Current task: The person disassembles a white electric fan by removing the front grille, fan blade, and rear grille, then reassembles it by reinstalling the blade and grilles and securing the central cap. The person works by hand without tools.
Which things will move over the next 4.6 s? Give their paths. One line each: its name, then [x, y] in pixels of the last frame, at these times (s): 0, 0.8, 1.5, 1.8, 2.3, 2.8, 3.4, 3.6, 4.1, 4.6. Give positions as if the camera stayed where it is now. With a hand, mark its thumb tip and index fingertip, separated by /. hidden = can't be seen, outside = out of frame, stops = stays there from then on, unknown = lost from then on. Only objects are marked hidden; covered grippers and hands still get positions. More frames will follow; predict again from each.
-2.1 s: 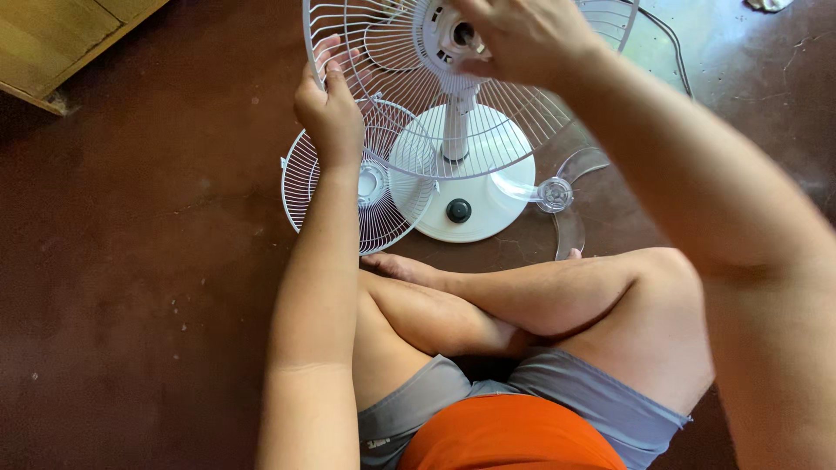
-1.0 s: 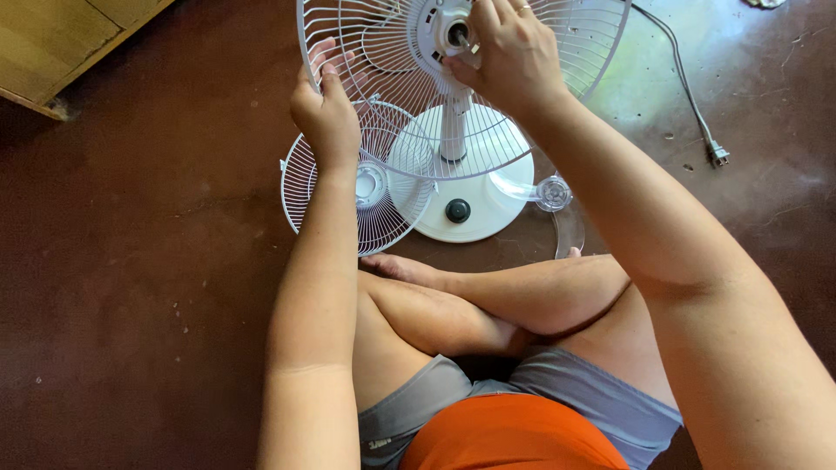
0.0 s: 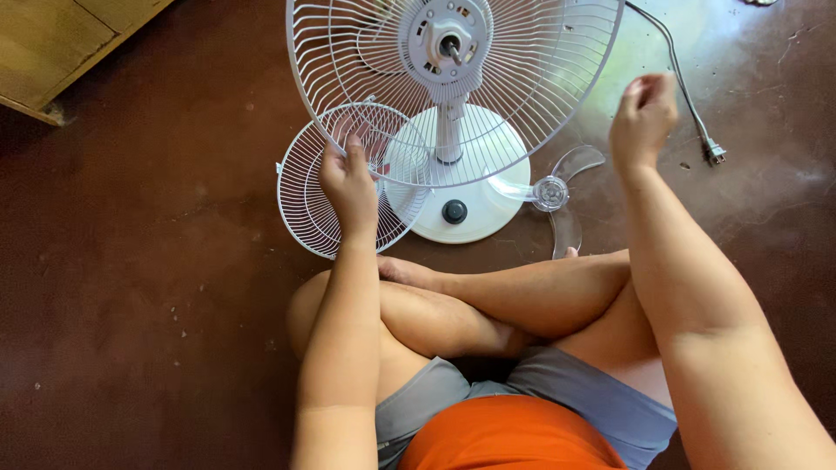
clear plastic fan blade: [550, 193] [551, 188] [608, 159] [694, 90] [657, 70] [476, 127] [486, 153] [501, 130] [468, 67] [463, 61]
left hand: [355, 136]/[357, 127] [379, 155]/[376, 138] [378, 155]/[377, 141] [378, 154]/[376, 137] [324, 161]/[274, 137] [467, 158]/[463, 133] [471, 184]/[467, 152] [418, 188]/[425, 162] [355, 120]/[318, 101] [354, 132]/[347, 108]
right hand: [634, 84]/[634, 86] [529, 209]/[548, 170] [588, 170]/[625, 140] [660, 102]/[716, 71] [617, 111]/[697, 33] [468, 170]/[505, 80] [498, 164]/[491, 146] [515, 141]/[508, 122] [484, 76]/[487, 44] [481, 71]/[485, 38]

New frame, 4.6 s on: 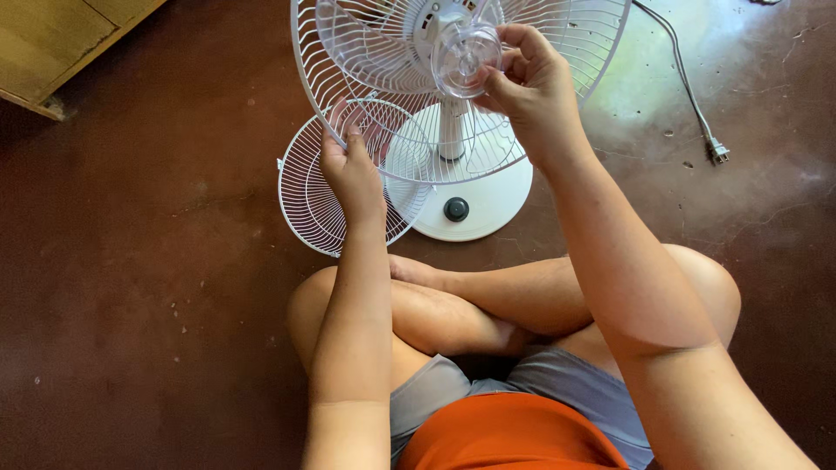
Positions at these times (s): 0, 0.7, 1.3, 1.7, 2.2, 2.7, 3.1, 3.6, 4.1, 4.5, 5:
clear plastic fan blade: [466, 60] [460, 52] [459, 51] [459, 50] [454, 53] [454, 53] [456, 54] [456, 52] [443, 46] stops
black blade cap: [456, 209] [456, 209] [456, 209] [456, 209] [456, 209] [452, 212] [451, 216] [455, 190] [461, 60] [459, 53] [465, 53]
left hand: [354, 131]/[348, 107] [353, 128]/[349, 100] [353, 128]/[348, 100] [354, 129]/[350, 101] [345, 125]/[317, 101] [355, 51]/[339, 54] [361, 69]/[353, 79] [362, 74]/[355, 90] [366, 72]/[356, 91] stops
right hand: [483, 70]/[488, 37] [473, 61]/[484, 34] [471, 61]/[485, 34] [471, 60]/[483, 35] [439, 243]/[445, 237] [455, 231]/[457, 206] [463, 221]/[457, 213] [466, 204]/[471, 187] [458, 82]/[487, 64] [466, 78]/[477, 53] [457, 75]/[490, 45]

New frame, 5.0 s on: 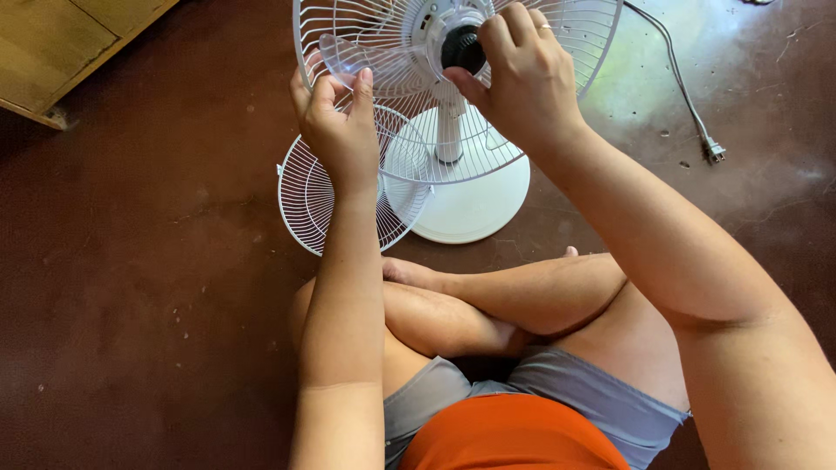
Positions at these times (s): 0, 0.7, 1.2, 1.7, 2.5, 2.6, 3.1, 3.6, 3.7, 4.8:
right hand: [456, 74]/[489, 44] [467, 85]/[459, 45] [480, 78]/[465, 52] [461, 84]/[487, 36] [478, 81]/[469, 51] [467, 83]/[486, 39] [480, 76]/[459, 54] [459, 74]/[493, 47] [461, 76]/[488, 47] [469, 75]/[478, 43]

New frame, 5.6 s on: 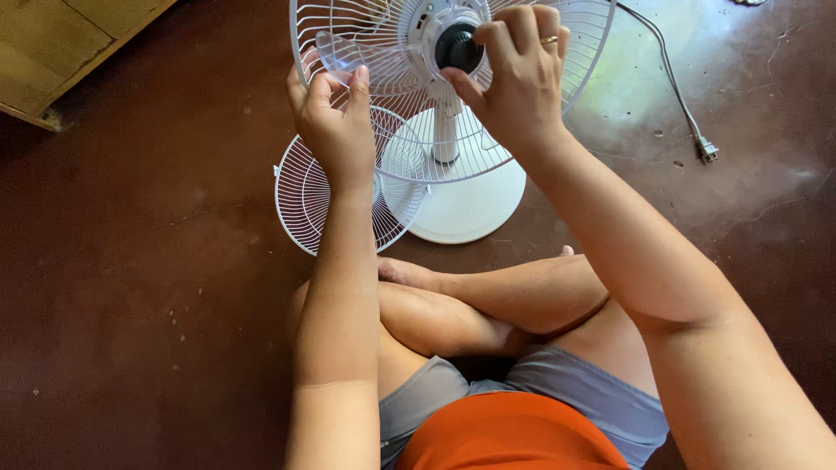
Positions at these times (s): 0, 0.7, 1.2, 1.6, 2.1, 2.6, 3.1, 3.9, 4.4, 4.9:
white front grille with round badge: [354, 184] [354, 184] [354, 184] [354, 184] [354, 184] [359, 187] [359, 190] [339, 204] [367, 232] [419, 214]
left hand: [364, 68]/[356, 88] [364, 68]/[355, 90] [351, 96]/[339, 102] [327, 124]/[309, 94] [317, 150]/[327, 140] [399, 235]/[381, 232] [369, 255]/[375, 243] [290, 225]/[311, 219] [325, 216]/[337, 209] [333, 159]/[347, 159]
right hand: [455, 80]/[483, 47] [467, 80]/[468, 38] [503, 91]/[517, 57] [589, 50]/[579, 60] stops

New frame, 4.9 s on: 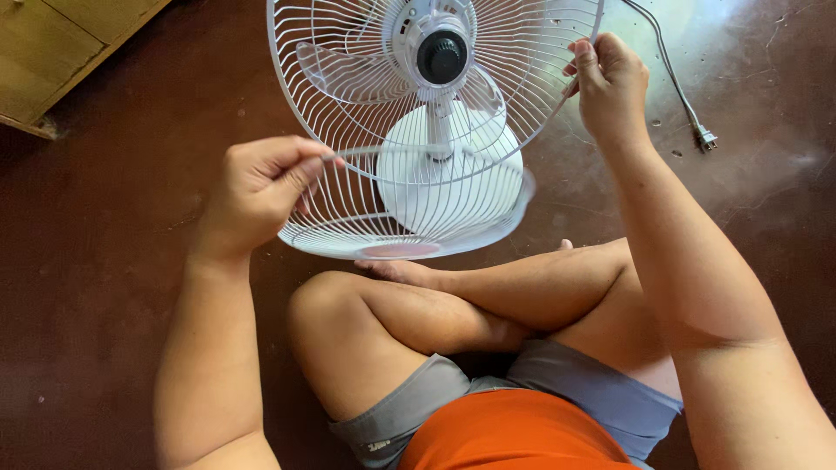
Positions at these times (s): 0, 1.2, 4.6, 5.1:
white front grille with round badge: [402, 215] [467, 165] [447, 83] [444, 86]
left hand: [322, 162]/[337, 161] [276, 148]/[294, 148] [331, 132]/[308, 123] [332, 136]/[301, 122]
right hand: [582, 39]/[572, 51] [702, 96]/[713, 47] unknown

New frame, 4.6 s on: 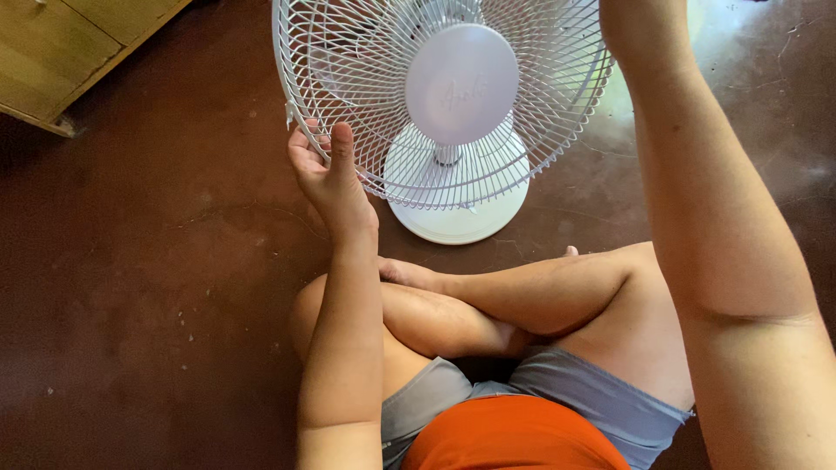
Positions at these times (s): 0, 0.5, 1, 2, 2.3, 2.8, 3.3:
left hand: [340, 131]/[316, 122] [340, 135]/[309, 120] [348, 133]/[313, 111] [364, 133]/[306, 111] [370, 134]/[306, 116] [373, 138]/[310, 118] [369, 134]/[287, 118]

